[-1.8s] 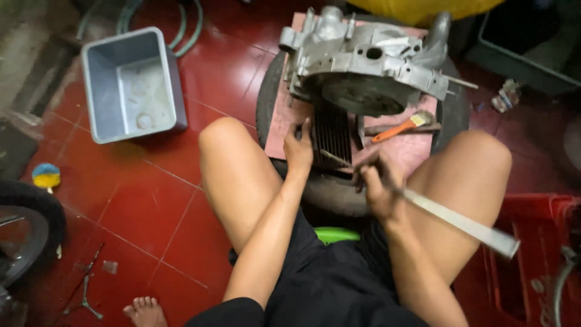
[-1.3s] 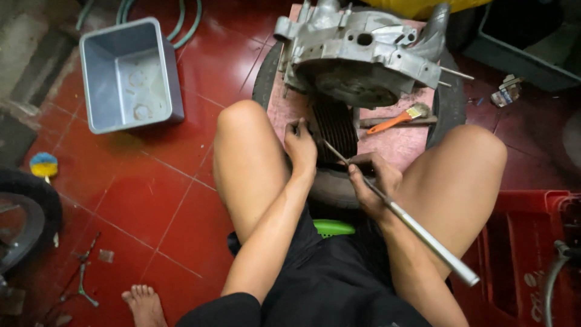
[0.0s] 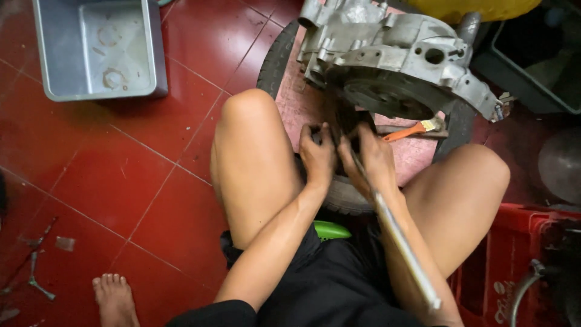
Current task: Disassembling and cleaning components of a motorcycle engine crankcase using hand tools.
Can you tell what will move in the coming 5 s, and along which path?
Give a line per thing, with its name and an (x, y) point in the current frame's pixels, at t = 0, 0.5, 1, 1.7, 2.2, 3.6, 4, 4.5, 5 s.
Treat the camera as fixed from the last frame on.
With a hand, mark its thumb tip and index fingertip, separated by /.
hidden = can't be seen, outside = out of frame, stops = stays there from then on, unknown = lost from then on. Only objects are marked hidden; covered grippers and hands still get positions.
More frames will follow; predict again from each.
long metal-handled screwdriver: (386, 213) (407, 178) (388, 216) (419, 185) (420, 250) (385, 205) (359, 161) (351, 174) (358, 168)
dark finned engine cylinder: (343, 132) (345, 134) (349, 134) (352, 142) (352, 140) (345, 139) stops
wooden-handled hammer: (407, 132) (407, 132) (407, 132) (407, 132) (407, 132) (407, 132) (407, 132) (403, 136) (415, 150)
left hand: (326, 125)/(323, 130) (328, 125)/(326, 130) (327, 122)/(325, 127) (328, 120)/(324, 125) (327, 121)/(325, 125) (392, 204)/(392, 167) (379, 163)/(373, 171) (366, 178)/(368, 172) (373, 172)/(368, 172)
right hand: (345, 142)/(350, 141) (349, 134)/(355, 135) (348, 137)/(350, 147) (375, 124)/(375, 128) (378, 190)/(378, 202) (356, 183)/(367, 163) (396, 177)/(407, 167) (405, 148)/(407, 134) (409, 157)/(416, 146)

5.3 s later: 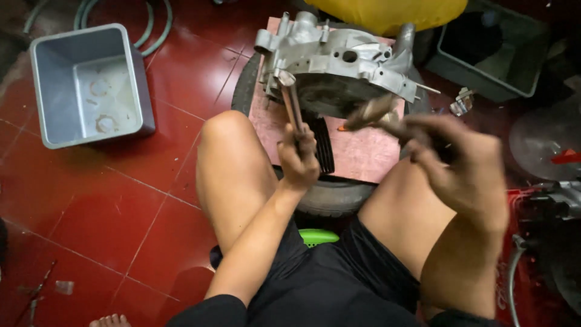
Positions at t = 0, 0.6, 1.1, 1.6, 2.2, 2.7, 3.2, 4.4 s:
long metal-handled screwdriver: (297, 123) (294, 143) (293, 141) (296, 135) (270, 129) (283, 85) (285, 194) (274, 148)
dark finned engine cylinder: (315, 147) (315, 147) (315, 147) (315, 147) (302, 134) (303, 134) (307, 138) (307, 140)
wooden-handled hammer: (404, 130) (329, 80) (307, 98) (374, 79) (341, 138) (332, 143) (336, 141) (328, 147)
left hand: (305, 137)/(310, 132) (302, 147)/(301, 148) (303, 146)/(298, 148) (302, 142)/(303, 139) (268, 131)/(289, 136) (282, 84)/(296, 108) (291, 192)/(299, 191) (248, 105)/(247, 149)
right hand: (409, 148)/(412, 118) (369, 107)/(353, 60) (353, 124)/(340, 75) (381, 118)/(391, 66) (318, 135)/(324, 124) (318, 134)/(325, 133) (320, 127)/(326, 136) (313, 139)/(321, 135)

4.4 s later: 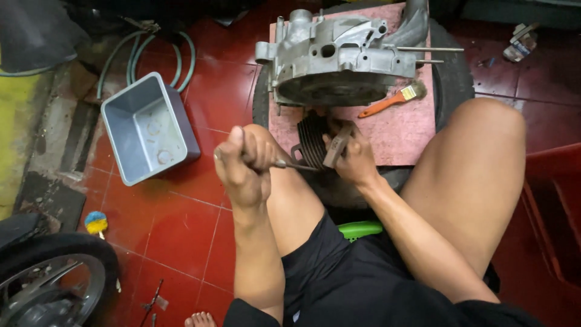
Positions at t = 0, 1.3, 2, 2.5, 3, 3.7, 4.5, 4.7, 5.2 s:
long metal-handled screwdriver: (268, 162) (312, 252) (310, 251) (315, 255) (316, 255) (287, 250) (398, 239) (405, 236) (404, 220)
dark finned engine cylinder: (315, 141) (320, 152) stops
wooden-handled hammer: (338, 144) (355, 185) (283, 169) (339, 176) (289, 175) (297, 154) (456, 157) (568, 197) outside
left hand: (232, 130)/(244, 168) (335, 299)/(325, 304) (333, 301)/(321, 306) (337, 303)/(324, 308) (340, 306)/(326, 312) (263, 303)/(281, 307) (454, 276)/(435, 273) (460, 269)/(451, 267) (462, 248)/(451, 248)
right hand: (323, 138)/(332, 132) (349, 188)/(346, 183) (293, 182)/(296, 170) (324, 183)/(335, 181) (287, 183)/(288, 176) (320, 174)/(299, 137) (436, 164)/(467, 142) (571, 218)/outside (480, 305)/(495, 326)

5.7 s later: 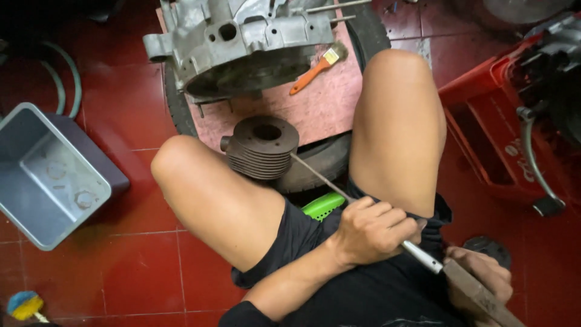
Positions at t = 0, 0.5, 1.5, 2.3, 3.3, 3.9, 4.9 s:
long metal-handled screwdriver: (361, 207) (361, 211) (324, 241) (321, 244) (306, 253) (301, 255) (309, 231)
wooden-handled hammer: (477, 289) (497, 286) (275, 171) (260, 157) (315, 150) (368, 124) (412, 187)
left hand: (419, 218)/(403, 228) (416, 221)/(402, 232) (368, 257)/(348, 266) (366, 265)/(347, 272) (351, 282)/(324, 295) (356, 309)/(328, 311) (354, 251)/(328, 269)
right hand: (445, 262)/(448, 270) (489, 274)/(482, 255) (280, 180)/(272, 171) (278, 164)/(270, 140) (329, 153)/(321, 131) (372, 151)/(373, 122) (400, 200)/(400, 174)

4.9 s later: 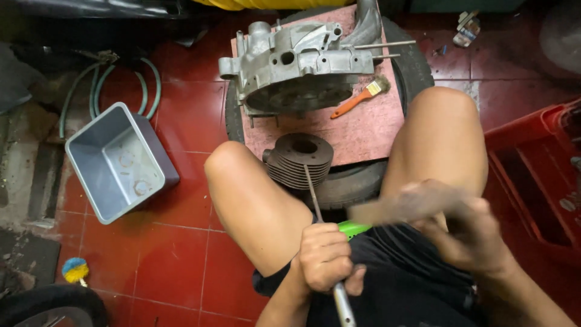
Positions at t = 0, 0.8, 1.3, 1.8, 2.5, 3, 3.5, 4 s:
long metal-handled screwdriver: (324, 234) (296, 240) (298, 239) (305, 235) (301, 234) (311, 238) (301, 223) (282, 253)
wooden-handled hammer: (427, 209) (409, 266) (397, 278) (377, 208) (277, 156) (295, 150) (271, 136) (359, 165)
left hand: (363, 260)/(337, 272) (329, 247)/(318, 258) (332, 247)/(320, 256) (342, 249)/(333, 254) (341, 252)/(329, 258) (353, 254)/(341, 261) (336, 234)/(325, 240) (304, 258)/(295, 268)
right hand: (414, 221)/(416, 194) (378, 223)/(396, 238) (347, 273)/(389, 241) (402, 216)/(384, 188) (301, 158)/(281, 149) (295, 151)/(294, 148) (293, 137)/(273, 126) (346, 145)/(348, 147)

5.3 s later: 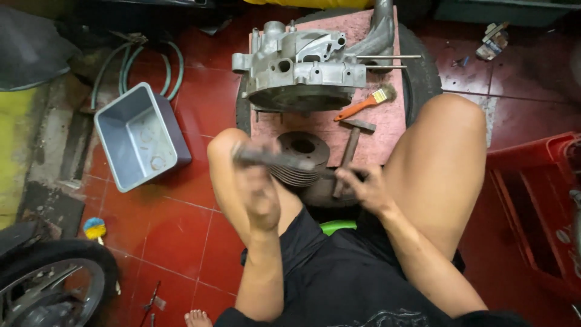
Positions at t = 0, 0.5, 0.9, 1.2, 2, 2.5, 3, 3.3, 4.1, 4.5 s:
long metal-handled screwdriver: (309, 166) (442, 175) (396, 215) (374, 228) (354, 215) (334, 212) (372, 203) (400, 174) (348, 149) (332, 156)
dark finned engine cylinder: (300, 157) (301, 160) (294, 166) (294, 167) (304, 155) (296, 172) (296, 167) (300, 162) (296, 164) (295, 164)
left hand: (249, 154)/(280, 145) (317, 169)/(290, 146) (305, 178)/(267, 162) (298, 176)/(265, 164) (277, 182)/(270, 179) (276, 181)/(270, 178) (263, 159)/(264, 158) (295, 149)/(293, 147) (295, 149)/(302, 148) (292, 152)/(300, 149)
right hand: (334, 173)/(342, 188) (380, 150)/(362, 170) (339, 174)/(333, 172) (330, 186)/(327, 176) (321, 167)/(317, 158) (299, 169)/(296, 158) (327, 156)/(316, 160) (326, 148)/(331, 158) (331, 163)/(332, 172) (324, 169)/(331, 153)

